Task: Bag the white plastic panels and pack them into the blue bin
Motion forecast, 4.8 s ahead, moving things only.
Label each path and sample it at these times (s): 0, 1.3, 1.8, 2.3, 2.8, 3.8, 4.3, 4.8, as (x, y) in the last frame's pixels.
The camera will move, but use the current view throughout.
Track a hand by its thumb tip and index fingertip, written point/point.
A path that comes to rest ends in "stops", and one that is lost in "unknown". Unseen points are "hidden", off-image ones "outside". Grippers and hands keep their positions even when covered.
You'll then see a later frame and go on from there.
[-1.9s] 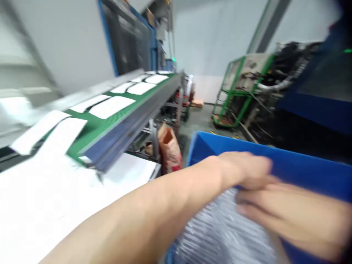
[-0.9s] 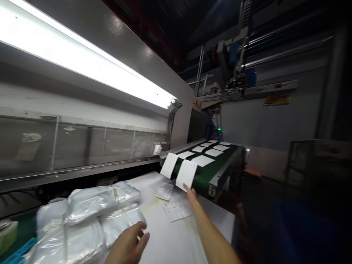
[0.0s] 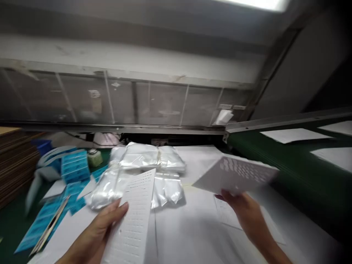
white plastic panel: (132, 219) (129, 253) hidden hidden (210, 261) (175, 193) (188, 190) (181, 212)
clear plastic bag: hidden hidden hidden hidden hidden (171, 197) (179, 196) (178, 202)
left hand: (127, 205)/(125, 200) outside/(99, 259) unknown
right hand: (221, 192)/(217, 186) outside unknown

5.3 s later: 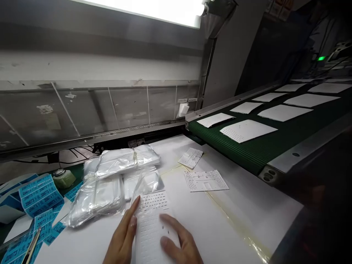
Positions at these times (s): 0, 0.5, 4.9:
white plastic panel: (154, 227) (156, 237) hidden
white plastic panel: (215, 120) (215, 120) (204, 124)
clear plastic bag: (150, 192) (155, 215) hidden
left hand: (136, 215)/(138, 198) (135, 217)/(131, 202) unknown
right hand: (164, 235)/(163, 219) (157, 244)/(160, 214) (195, 123)/(194, 125)

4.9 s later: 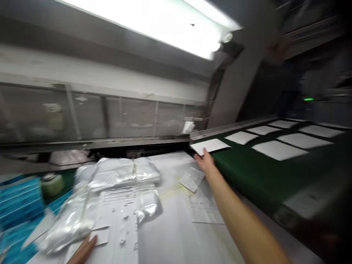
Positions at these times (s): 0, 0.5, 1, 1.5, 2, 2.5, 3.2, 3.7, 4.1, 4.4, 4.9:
white plastic panel: hidden outside outside outside outside outside (187, 260) (187, 260) (187, 262) (188, 262) outside
white plastic panel: (210, 146) (141, 262) hidden hidden hidden hidden hidden hidden hidden hidden hidden
right hand: (202, 145)/(201, 146) (176, 213)/(175, 220) (154, 244)/(157, 208) outside/(185, 260) outside/(187, 263) outside/(185, 244) (195, 257)/(195, 242) (197, 262)/(194, 245) (198, 262)/(195, 245) outside/(197, 245) (203, 263)/(196, 243)

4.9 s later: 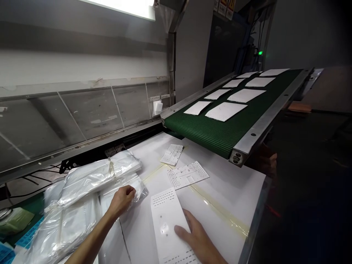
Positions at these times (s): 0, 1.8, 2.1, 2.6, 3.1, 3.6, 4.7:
white plastic panel: (172, 229) (144, 229) (145, 234) (176, 234) (154, 248) (143, 232) (153, 231)
clear plastic bag: (136, 192) (141, 249) outside (151, 236) (148, 207) (133, 199) (163, 193)
left hand: (136, 190)/(135, 195) (136, 258)/outside (113, 263)/outside (130, 222)/(138, 214) (129, 238)/(137, 222) (119, 229)/(119, 224) (139, 235)/(146, 216)
right hand: (179, 223)/(177, 208) outside/(144, 240) (150, 250)/(143, 240) (186, 237)/(178, 225) (169, 249)/(176, 217) (155, 240)/(160, 210) (165, 219)/(165, 197)

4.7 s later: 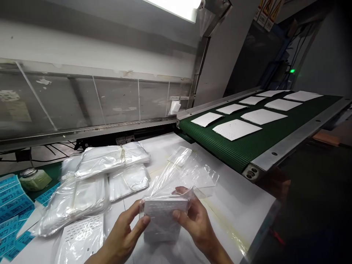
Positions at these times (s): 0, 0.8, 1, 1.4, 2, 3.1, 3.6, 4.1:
white plastic panel: (163, 218) (165, 232) (163, 223) (163, 226) (160, 234) (94, 262) hidden hidden
clear plastic bag: (176, 187) (162, 208) (165, 209) (163, 207) (161, 222) (95, 255) hidden hidden
left hand: (150, 218)/(156, 204) (156, 240)/(158, 223) (153, 230)/(153, 207) (153, 235)/(153, 220) (154, 241)/(154, 204) outside/(66, 242) unknown
right hand: (176, 210)/(177, 191) (175, 238)/(173, 206) (165, 233)/(167, 224) (168, 234)/(171, 221) (179, 226)/(186, 210) (111, 262)/(128, 230) unknown

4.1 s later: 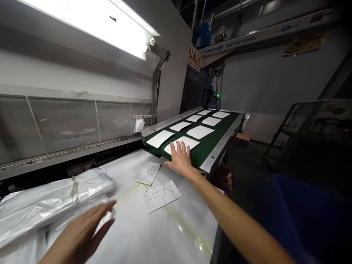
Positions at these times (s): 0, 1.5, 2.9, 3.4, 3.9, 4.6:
white plastic panel: (182, 145) hidden hidden hidden (135, 234) (133, 233)
left hand: (119, 209)/(124, 194) outside (92, 223)/(98, 230) (106, 209)/(101, 217) stops
right hand: (168, 162)/(173, 144) outside unknown

